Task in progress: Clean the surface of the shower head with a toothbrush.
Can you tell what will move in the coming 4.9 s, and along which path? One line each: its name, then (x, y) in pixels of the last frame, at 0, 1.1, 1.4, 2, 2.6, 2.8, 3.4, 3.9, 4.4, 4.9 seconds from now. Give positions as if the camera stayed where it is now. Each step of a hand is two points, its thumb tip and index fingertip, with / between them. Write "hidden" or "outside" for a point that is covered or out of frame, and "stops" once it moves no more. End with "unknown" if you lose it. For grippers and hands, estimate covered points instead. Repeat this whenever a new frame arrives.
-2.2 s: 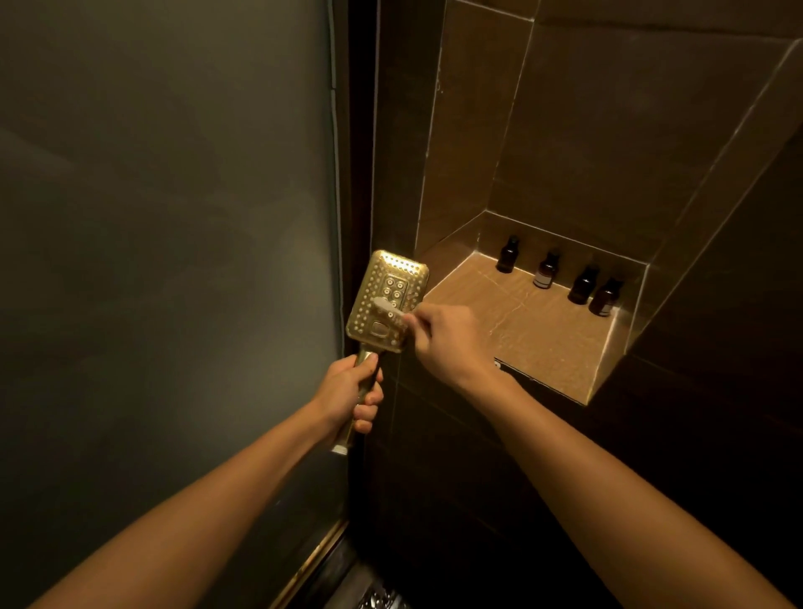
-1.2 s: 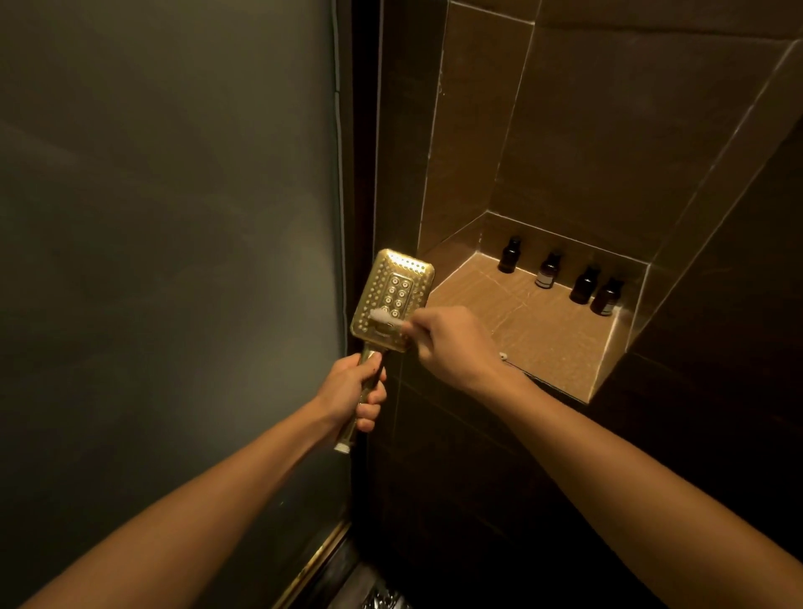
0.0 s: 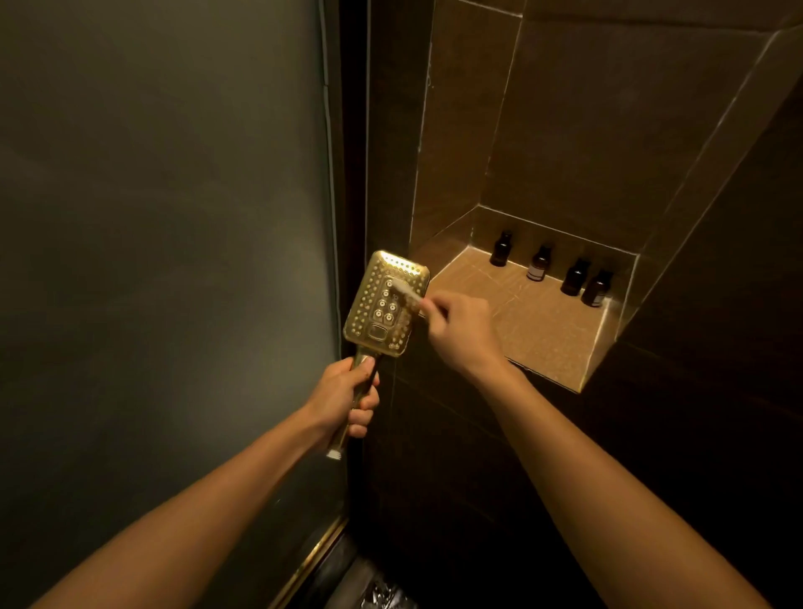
metal handheld shower head: (381, 318) (380, 310) (384, 307) (409, 305) (401, 301) (398, 296) (409, 299) (414, 308) (447, 321) (539, 395)
white toothbrush: (422, 305) (434, 328) (435, 354) (440, 342) (466, 340) (487, 324) (501, 330) (501, 329) (509, 334) (509, 334)
left hand: (373, 358)/(376, 381) (375, 351)/(380, 372) (378, 347)/(384, 368) (399, 344)/(402, 365) (396, 337)/(398, 358) (392, 334)/(396, 355) (403, 338)/(409, 359) (407, 346)/(412, 368) (441, 361)/(448, 384) (506, 458)/(522, 490)
right hand: (418, 305)/(413, 320) (430, 334)/(425, 347) (435, 352)/(432, 370) (439, 340)/(438, 347) (464, 339)/(460, 347) (489, 326)/(481, 333) (506, 337)/(504, 333) (508, 331)/(504, 328) (513, 345)/(516, 330) (506, 448)/(508, 428)

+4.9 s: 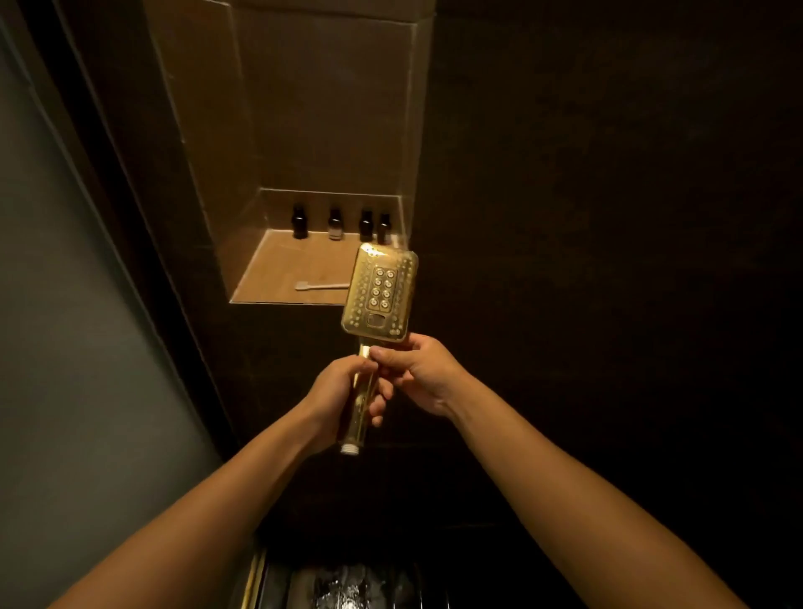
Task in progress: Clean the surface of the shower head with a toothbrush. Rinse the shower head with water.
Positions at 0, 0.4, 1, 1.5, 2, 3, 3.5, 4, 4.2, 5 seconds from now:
metal handheld shower head: (376, 308) (575, 386) outside outside outside outside outside outside outside (769, 482)
left hand: (375, 362)/(393, 375) (546, 456)/(551, 473) outside outside outside outside outside outside outside (782, 515)/outside
right hand: (371, 355)/(367, 344) (552, 435)/(550, 421) outside outside unknown

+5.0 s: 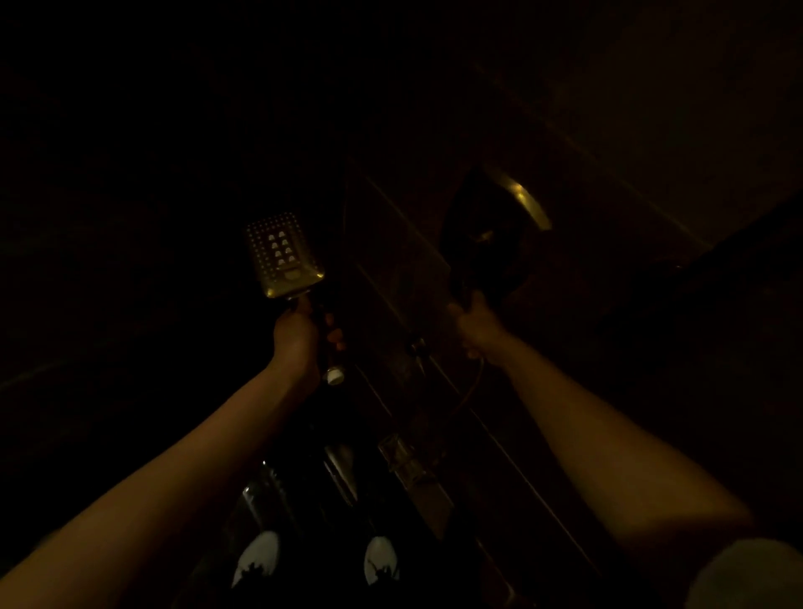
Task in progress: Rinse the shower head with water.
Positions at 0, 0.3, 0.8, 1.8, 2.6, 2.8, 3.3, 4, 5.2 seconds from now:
metal handheld shower head: (287, 266) (270, 292) (264, 301) (256, 327) (206, 361) (201, 360) (191, 357) (167, 338) (376, 274)
flexible metal shower hose: (474, 383) (468, 374) (457, 377) (401, 433) (325, 444) (321, 441) (316, 445) (330, 438) hidden
left hand: (306, 295)/(330, 300) (294, 319)/(316, 321) (289, 328)/(311, 331) (277, 353)/(301, 361) (224, 394)/(251, 410) (218, 397)/(245, 411) (199, 396)/(213, 411) (179, 376)/(208, 385) (380, 301)/(400, 314)
right hand: (450, 303)/(471, 287) (447, 297)/(461, 285) (450, 304)/(462, 284) (358, 353)/(352, 369) (243, 365)/(254, 383) (230, 364)/(248, 378) (207, 370)/(224, 385) (224, 369)/(241, 383) (442, 283)/(443, 286)

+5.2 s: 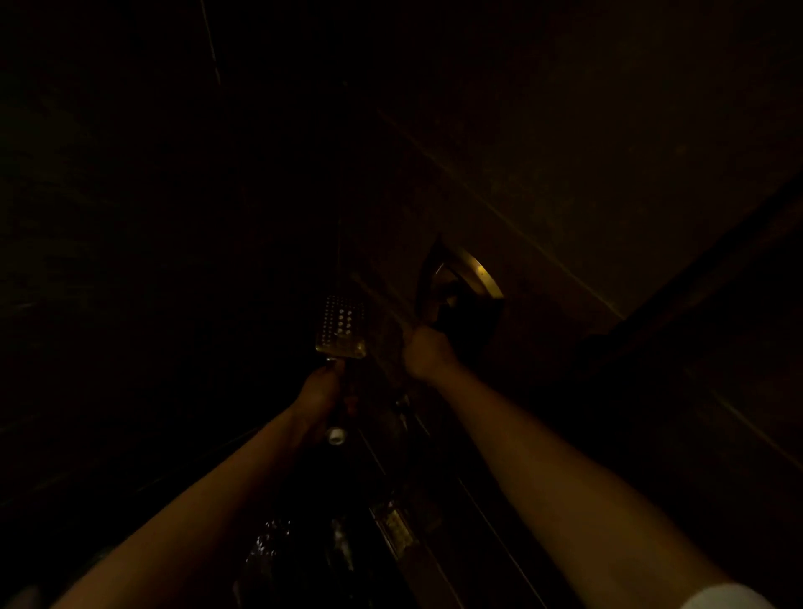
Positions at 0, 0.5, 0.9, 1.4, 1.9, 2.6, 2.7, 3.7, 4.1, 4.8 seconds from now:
metal handheld shower head: (341, 334) (320, 314) (290, 236) (203, 36) outside hidden hidden hidden hidden hidden
flexible metal shower hose: hidden hidden (387, 401) (260, 390) (105, 545) outside outside outside outside outside
left hand: (345, 360)/(362, 374) (322, 343)/(338, 350) (299, 271)/(323, 287) (214, 115)/(263, 150) (158, 152)/(236, 177) (56, 56)/(222, 148) (5, 32)/(207, 123) unknown
right hand: (410, 344)/(413, 345) (406, 332)/(417, 337) (358, 338)/(353, 321) (259, 328)/(267, 307) (173, 379)/(180, 369) (138, 447)/(150, 395) (134, 444)/(127, 397) outside outside outside

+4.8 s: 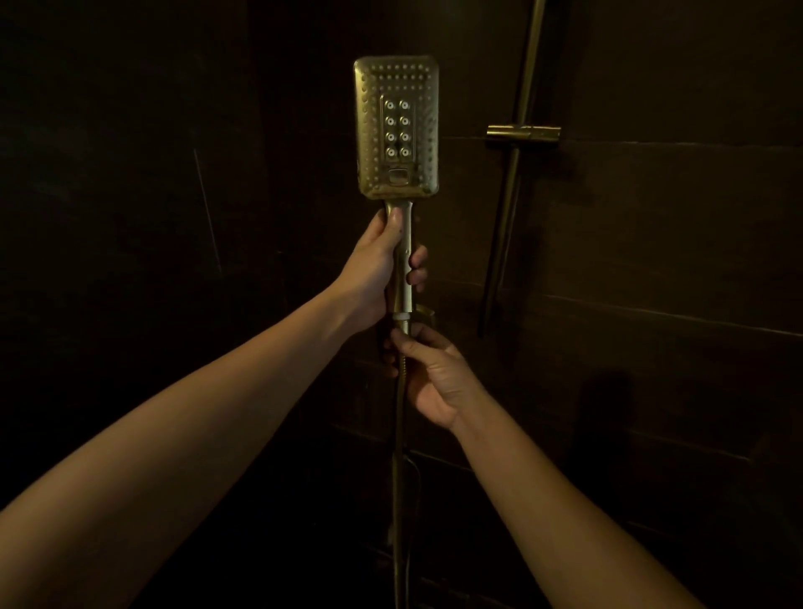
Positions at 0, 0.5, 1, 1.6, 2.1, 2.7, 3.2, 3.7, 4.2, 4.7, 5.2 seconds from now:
metal handheld shower head: (398, 149) (400, 156) (389, 151) (392, 135) (393, 123) (385, 107) (381, 112) (376, 106) (376, 111) (379, 116) (382, 120)
flexible metal shower hose: (399, 462) (399, 462) (397, 454) (397, 421) (397, 396) (396, 380) (397, 381) (391, 386) (389, 390) (394, 392) (403, 396)
left hand: (402, 213)/(417, 218) (403, 218)/(419, 227) (396, 211)/(411, 219) (396, 193)/(410, 205) (397, 180)/(414, 194) (391, 165)/(411, 180) (390, 169)/(408, 184) (384, 166)/(402, 180) (383, 170)/(399, 186) (390, 172)/(404, 188) (391, 178)/(408, 189)
right hand: (385, 341)/(393, 330) (401, 332)/(379, 330) (385, 329)/(389, 320) (379, 317)/(387, 298) (397, 301)/(388, 289) (386, 286)/(386, 281) (377, 288)/(388, 279) (380, 289)/(384, 282) (380, 286)/(386, 280) (387, 280)/(382, 285) (388, 279)/(396, 283)

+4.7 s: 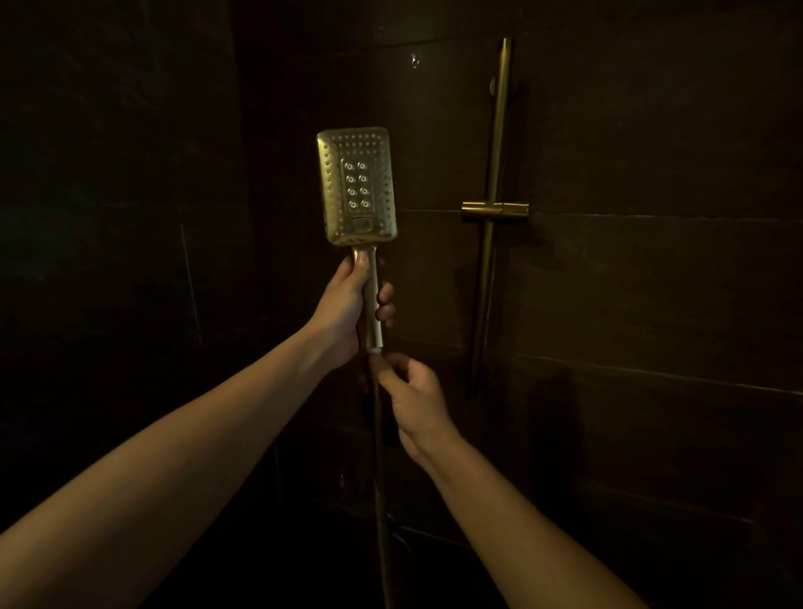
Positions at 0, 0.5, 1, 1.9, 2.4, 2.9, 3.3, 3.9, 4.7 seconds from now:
metal handheld shower head: (359, 203) (362, 207) (356, 210) (359, 213) (353, 208) (363, 202) (361, 205) (367, 213) (333, 217)
flexible metal shower hose: (379, 477) (389, 482) (377, 485) (379, 494) (381, 494) (372, 495) (385, 500) (374, 518) (375, 516)
left hand: (370, 253)/(385, 266) (372, 258)/(388, 267) (366, 260)/(381, 272) (368, 262)/(386, 274) (363, 259)/(381, 270) (371, 257)/(389, 268) (371, 259)/(387, 272) (374, 270)/(391, 284) (348, 268)/(364, 277)
right hand: (370, 357)/(365, 360) (370, 357)/(380, 357) (364, 371)/(365, 365) (369, 368)/(361, 368) (357, 375)/(372, 361) (371, 366)/(349, 368) (358, 374)/(376, 355) (373, 378)/(352, 387) (356, 380)/(357, 376)

